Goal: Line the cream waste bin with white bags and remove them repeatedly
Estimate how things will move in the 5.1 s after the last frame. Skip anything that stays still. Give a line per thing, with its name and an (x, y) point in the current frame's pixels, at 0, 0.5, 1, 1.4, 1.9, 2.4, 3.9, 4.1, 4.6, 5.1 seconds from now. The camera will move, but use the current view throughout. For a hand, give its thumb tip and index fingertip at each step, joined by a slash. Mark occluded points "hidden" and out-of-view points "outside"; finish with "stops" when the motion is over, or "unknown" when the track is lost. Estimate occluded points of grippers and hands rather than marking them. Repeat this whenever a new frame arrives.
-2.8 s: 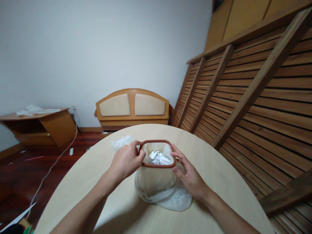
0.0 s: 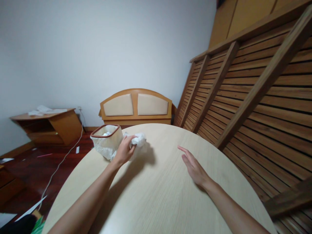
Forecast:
cream waste bin: (107, 140) (107, 140) (107, 140) (107, 140) (107, 140) (107, 140) (107, 140) (107, 140) (117, 134) (121, 133)
brown bin rim ring: (105, 131) (105, 131) (105, 131) (105, 131) (105, 131) (105, 131) (105, 131) (105, 131) (114, 127) (120, 126)
white plastic bag with crumpled paper: (107, 146) (107, 146) (107, 146) (107, 146) (107, 146) (107, 146) (107, 146) (107, 146) (124, 139) (126, 139)
empty white plastic bag: (136, 142) (97, 176) (110, 159) (103, 158) stops
left hand: (134, 144)/(138, 138) (99, 158)/(96, 160) (108, 151)/(107, 147) (141, 166)/(142, 154) (156, 161)/(156, 152) (156, 159)/(157, 152) (152, 151)/(151, 148) (141, 139)/(141, 136) (122, 134)/(120, 128) (124, 134)/(127, 130)
right hand: (182, 155)/(177, 148) (182, 158)/(177, 150) (180, 159)/(176, 152) (172, 164)/(172, 156) (165, 156)/(165, 152) stops

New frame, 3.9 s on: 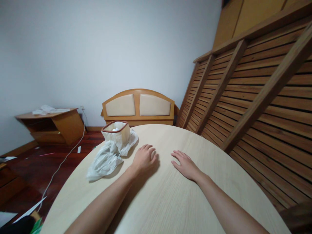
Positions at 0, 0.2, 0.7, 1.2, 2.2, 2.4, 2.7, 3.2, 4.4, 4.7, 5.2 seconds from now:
cream waste bin: (117, 135) (117, 135) (118, 135) (124, 135) (157, 147) (159, 155) (163, 165) (163, 167) (166, 175) (166, 174) (165, 172)
brown bin rim ring: (115, 127) (115, 127) (115, 127) (122, 126) (154, 135) (156, 139) (161, 146) (163, 152) (168, 159) (167, 158) (166, 156)
white plastic bag with crumpled paper: (122, 139) (122, 139) (126, 141) (129, 141) (161, 159) (162, 168) (168, 180) (167, 176) (173, 187) (172, 186) (171, 183)
left hand: (156, 155)/(156, 151) (145, 141)/(145, 137) (124, 135)/(122, 128) (127, 135)/(130, 131) (156, 148)/(162, 145) (162, 154)/(167, 150) (173, 164)/(177, 161) (158, 143)/(159, 137) (164, 185)/(168, 142) (166, 180)/(171, 143) (168, 178)/(168, 148)

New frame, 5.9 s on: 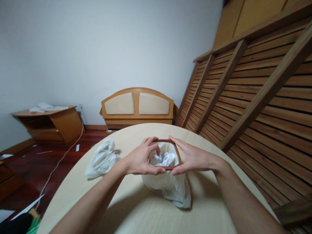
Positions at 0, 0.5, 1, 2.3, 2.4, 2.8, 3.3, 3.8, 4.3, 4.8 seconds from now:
brown bin rim ring: (164, 154) (164, 154) (164, 153) (165, 153) (165, 153) (165, 152) (165, 151) (164, 150) (164, 149) (163, 147)
left hand: (165, 175)/(161, 156) (166, 176)/(159, 157) (166, 175)/(160, 157) (167, 174)/(161, 157) (167, 174)/(161, 157) (166, 174)/(161, 154) (157, 171)/(157, 144) (156, 167)/(157, 141) (157, 163)/(156, 140) (156, 163)/(156, 138)
right hand: (172, 176)/(167, 137) (172, 176)/(167, 135) (172, 176)/(166, 136) (173, 173)/(165, 133) (173, 173)/(166, 134) (172, 170)/(166, 134) (171, 167)/(166, 134) (171, 166)/(166, 134) stops

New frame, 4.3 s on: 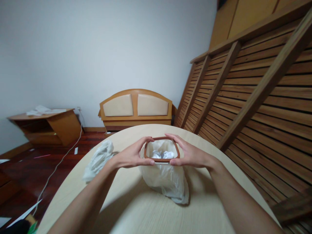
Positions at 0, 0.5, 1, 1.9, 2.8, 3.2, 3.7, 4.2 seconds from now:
cream waste bin: (160, 168) (160, 167) (160, 167) (160, 165) (161, 165) (160, 165) (160, 164) (161, 160)
brown bin rim ring: (162, 150) (161, 147) (163, 147) (190, 141) (194, 146) (193, 144) (193, 144) (195, 144)
white plastic bag with crumpled paper: (165, 175) (164, 175) (164, 175) (164, 173) (165, 173) (165, 172) (165, 171) (165, 165)
left hand: (155, 164)/(155, 142) (155, 163)/(155, 139) (157, 167)/(157, 138) (159, 162)/(159, 139) (160, 162)/(159, 140) (160, 161)/(159, 140) (160, 160)/(158, 139) (161, 151)/(156, 136)
right hand: (168, 165)/(163, 135) (167, 165)/(163, 134) (169, 169)/(165, 132) (183, 144)/(201, 135) (189, 150)/(204, 145) (189, 148)/(204, 143) (183, 137)/(182, 137) (165, 161)/(164, 158)

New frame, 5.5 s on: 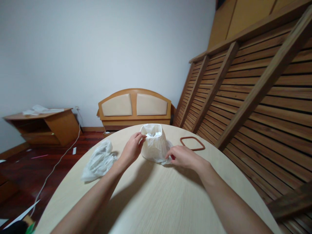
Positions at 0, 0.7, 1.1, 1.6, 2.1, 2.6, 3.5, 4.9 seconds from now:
cream waste bin: (154, 144) (154, 145) (158, 146) (161, 149) stops
left hand: (145, 139)/(147, 139) (148, 141)/(151, 140) (152, 143)/(155, 142) (162, 151)/(160, 149) (160, 150)/(160, 149) (157, 146)/(159, 147) (160, 152)/(158, 152) (143, 162)/(143, 161)
right hand: (172, 161)/(165, 160) (165, 156)/(164, 158) (164, 145)/(163, 145) (164, 142)/(166, 144) (162, 145)/(162, 146) (164, 143)/(162, 144) (163, 142)/(162, 145) (170, 143)/(169, 144)

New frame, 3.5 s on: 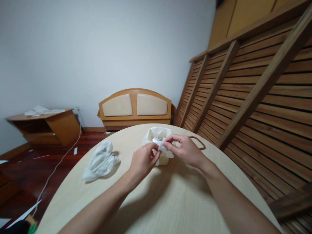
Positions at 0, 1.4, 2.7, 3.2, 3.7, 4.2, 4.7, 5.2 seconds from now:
white plastic bag with crumpled paper: (159, 143) (160, 146) (160, 149) (160, 156) (164, 157) (163, 158) (162, 156) (163, 154)
left hand: (160, 152)/(159, 152) (144, 162)/(143, 161) (147, 136)/(146, 138) (152, 137)/(152, 138) (158, 142)/(158, 144) (153, 141)/(156, 144) (156, 143)/(156, 145) (145, 135)/(143, 141)
right hand: (163, 142)/(162, 145) (170, 143)/(169, 144) (166, 152)/(166, 153) (162, 161)/(161, 157) (163, 148)/(158, 145) (165, 145)/(165, 146) (168, 142)/(164, 138) (175, 135)/(171, 134)

